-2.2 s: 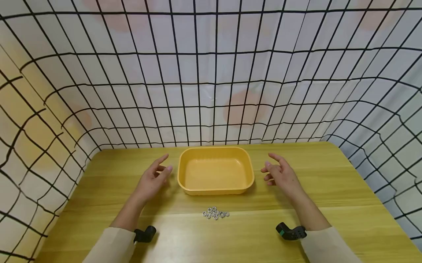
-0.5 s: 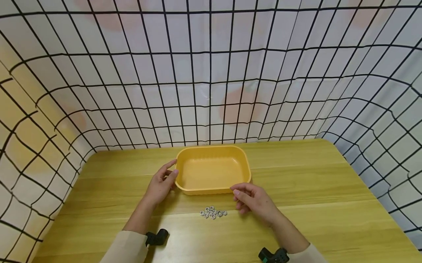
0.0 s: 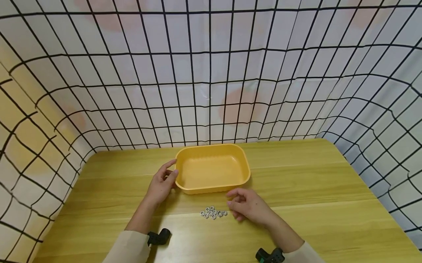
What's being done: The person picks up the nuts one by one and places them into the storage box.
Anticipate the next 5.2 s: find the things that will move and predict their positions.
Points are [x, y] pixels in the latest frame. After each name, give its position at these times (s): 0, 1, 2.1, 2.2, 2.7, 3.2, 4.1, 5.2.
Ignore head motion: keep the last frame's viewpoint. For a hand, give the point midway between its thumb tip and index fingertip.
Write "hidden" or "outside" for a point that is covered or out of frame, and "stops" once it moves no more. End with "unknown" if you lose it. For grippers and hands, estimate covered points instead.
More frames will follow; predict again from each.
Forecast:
small silver hex nut: [226, 213] [226, 213] [225, 211] [226, 210] [225, 198] [223, 179] [216, 160] [211, 161]
right hand: [228, 201] [226, 214] [226, 213] [227, 212] [227, 200] [226, 181] [218, 162] [214, 163]

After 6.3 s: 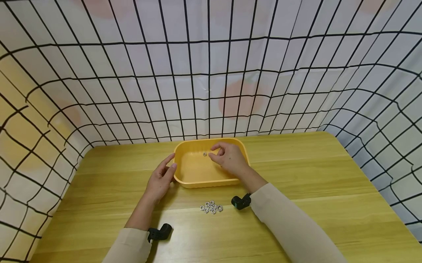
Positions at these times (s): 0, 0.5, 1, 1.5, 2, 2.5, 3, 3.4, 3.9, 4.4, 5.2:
larger silver hex nut: [220, 208] [220, 208] [220, 208] [220, 208] [220, 208] [220, 208] [220, 208] [220, 208] [220, 208] [222, 204] [222, 188]
right hand: [213, 153] [212, 155] [216, 171] [220, 185] [220, 201] [221, 207] [222, 209] [222, 210] [222, 209] [223, 204] [224, 188]

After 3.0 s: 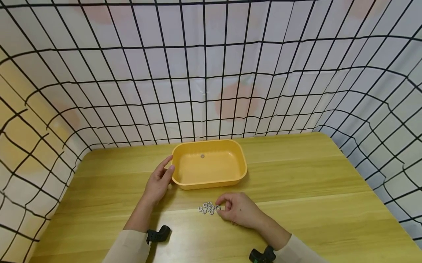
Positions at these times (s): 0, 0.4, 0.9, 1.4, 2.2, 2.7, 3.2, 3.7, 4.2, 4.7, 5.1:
larger silver hex nut: [218, 208] [217, 209] [218, 207] [219, 203] [219, 187] [218, 171] [214, 167] [209, 160] [209, 161] [208, 161] [211, 179]
right hand: [219, 210] [219, 210] [219, 210] [220, 205] [221, 189] [220, 173] [216, 168] [211, 161] stops

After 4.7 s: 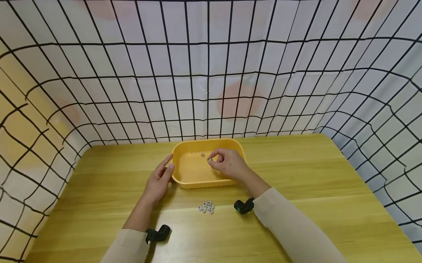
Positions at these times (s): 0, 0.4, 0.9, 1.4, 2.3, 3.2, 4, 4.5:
larger silver hex nut: [210, 159] [212, 178] stops
right hand: [212, 161] [212, 160] [213, 159] [218, 160] [218, 193] [216, 208] stops

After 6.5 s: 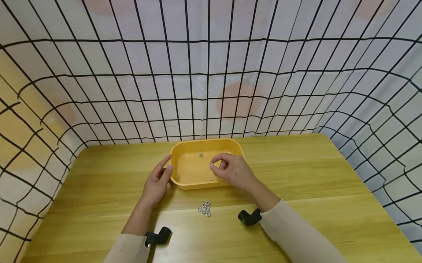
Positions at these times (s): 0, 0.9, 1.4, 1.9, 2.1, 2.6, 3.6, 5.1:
small silver hex nut: [208, 203] [208, 203] [208, 203] [208, 203] [208, 203] [208, 203] [208, 203] [212, 189]
right hand: [214, 167] [212, 162] [212, 162] [212, 160] [214, 161] [211, 183] [211, 203] [215, 192]

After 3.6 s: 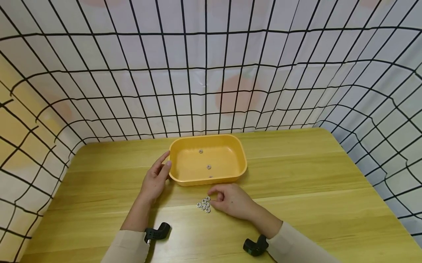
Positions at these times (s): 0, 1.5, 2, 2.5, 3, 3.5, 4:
small silver hex nut: [208, 199] [211, 186] [215, 166] [212, 154] [211, 152] [211, 154] [218, 172]
right hand: [211, 200] [214, 188] [218, 168] [215, 156] stops

